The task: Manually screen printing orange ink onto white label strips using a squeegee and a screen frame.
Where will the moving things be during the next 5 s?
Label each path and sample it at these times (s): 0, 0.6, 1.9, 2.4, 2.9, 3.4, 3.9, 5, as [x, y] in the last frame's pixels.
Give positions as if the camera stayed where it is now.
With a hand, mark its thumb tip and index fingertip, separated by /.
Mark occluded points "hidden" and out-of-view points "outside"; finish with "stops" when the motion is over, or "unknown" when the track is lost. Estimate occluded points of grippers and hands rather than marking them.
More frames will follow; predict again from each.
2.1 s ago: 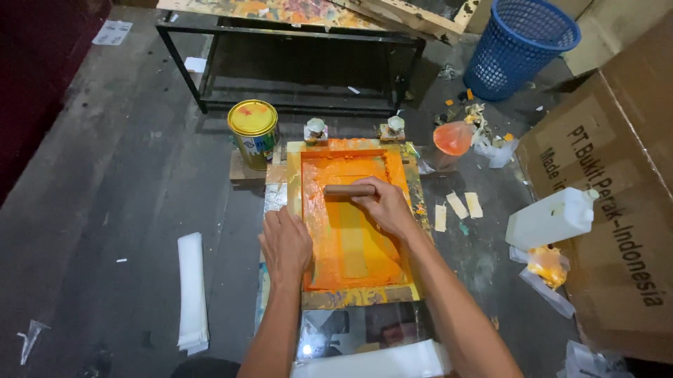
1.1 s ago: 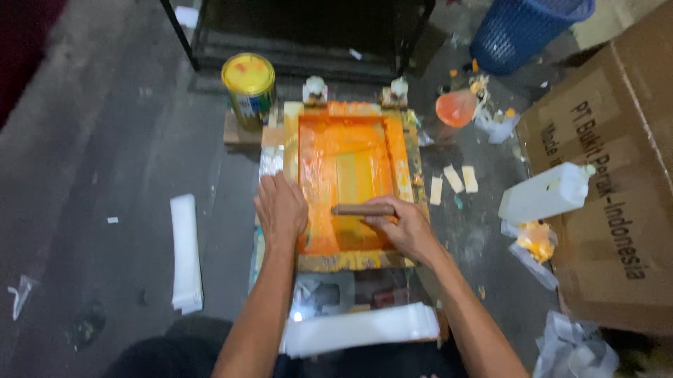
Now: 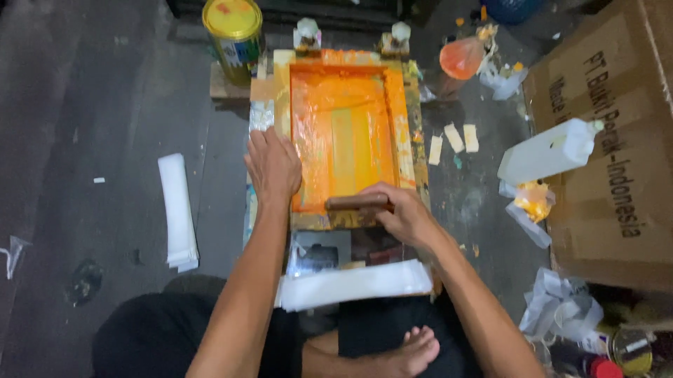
wooden squeegee: [357, 202] [348, 120] [347, 127] [350, 196] [347, 109] [346, 179] [350, 192] [351, 197]
right hand: [370, 213]/[357, 197] [355, 132]/[352, 118] [354, 137]/[351, 125] [364, 201]/[354, 191] [353, 119]/[351, 107] [355, 185]/[351, 176] [364, 197]/[351, 186] [364, 203]/[353, 194]

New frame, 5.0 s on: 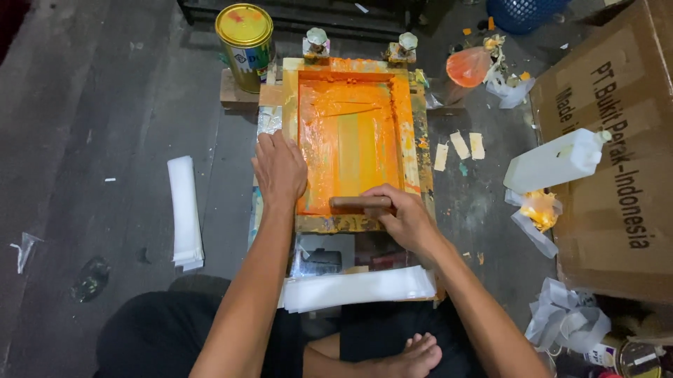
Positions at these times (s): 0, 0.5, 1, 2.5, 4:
wooden squeegee: [361, 203] [352, 119] [357, 182] [357, 212] [357, 151]
right hand: [374, 209]/[363, 199] [358, 131]/[356, 115] [365, 189]/[359, 176] [374, 217]/[359, 205] [370, 162]/[360, 146]

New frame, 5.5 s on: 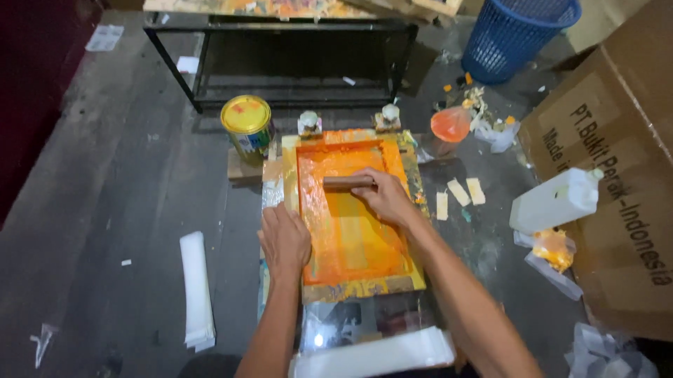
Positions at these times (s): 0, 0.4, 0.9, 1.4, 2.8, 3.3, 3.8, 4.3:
wooden squeegee: [349, 183] [356, 256] [398, 226] [406, 229] [407, 238] stops
wooden screen frame with orange ink: [351, 214] [351, 214] [351, 214] [341, 208] [348, 189] [350, 184] [347, 200] [338, 219]
translucent white label strip: hidden hidden hidden hidden [349, 243] [348, 246] [411, 346] [395, 330]
left hand: [293, 211]/[287, 206] [288, 206]/[280, 202] [286, 203]/[281, 199] [288, 219]/[281, 213] [290, 217]/[259, 193] [293, 216]/[261, 194] [301, 265]/[271, 233] [300, 304]/[280, 285]
right hand: [355, 192]/[350, 180] [369, 258]/[358, 249] [392, 241]/[402, 240] [400, 241]/[411, 242] [359, 304]/[355, 285] [358, 307]/[353, 284] [484, 340]/[465, 345] [468, 306]/[449, 320]

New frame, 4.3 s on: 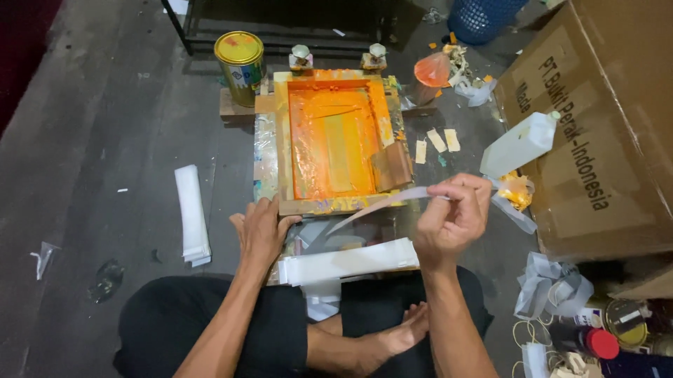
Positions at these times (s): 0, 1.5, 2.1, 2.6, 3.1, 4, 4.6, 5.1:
wooden screen frame with orange ink: [336, 143] [344, 138] [344, 138] [344, 138] [344, 138] [344, 138] [344, 138] [346, 113]
translucent white label strip: [384, 204] [220, 205] [215, 211] [204, 208] stops
translucent white label strip: hidden hidden hidden hidden [361, 258] [371, 258] [384, 257] [352, 190]
left hand: [302, 215]/[284, 202] [206, 198]/[207, 204] [209, 201]/[206, 209] [247, 194]/[253, 195] [323, 266]/[321, 256] [333, 236]/[343, 233] [296, 216]/[283, 202] [289, 159]/[275, 140]
right hand: [443, 184]/[428, 194] [234, 208]/[232, 202] [226, 211]/[227, 208] [369, 205]/[367, 191] [400, 251]/[410, 231] [395, 269]/[394, 255] [417, 271]/[416, 261] [376, 217]/[379, 206]

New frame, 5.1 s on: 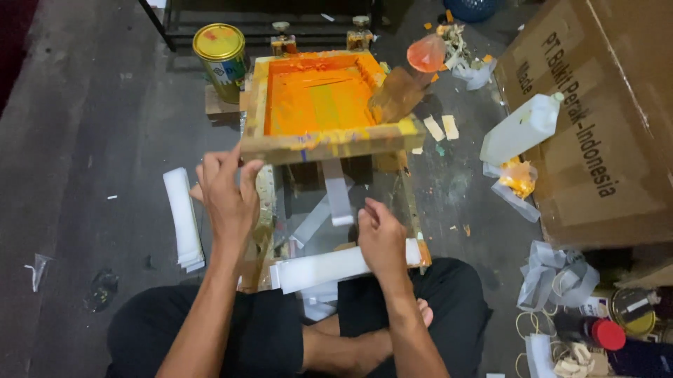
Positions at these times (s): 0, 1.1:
translucent white label strip: [335, 187] [330, 170]
left hand: [261, 158]/[247, 138] [257, 135]/[242, 117]
right hand: [362, 214]/[365, 202] [332, 218]/[336, 198]

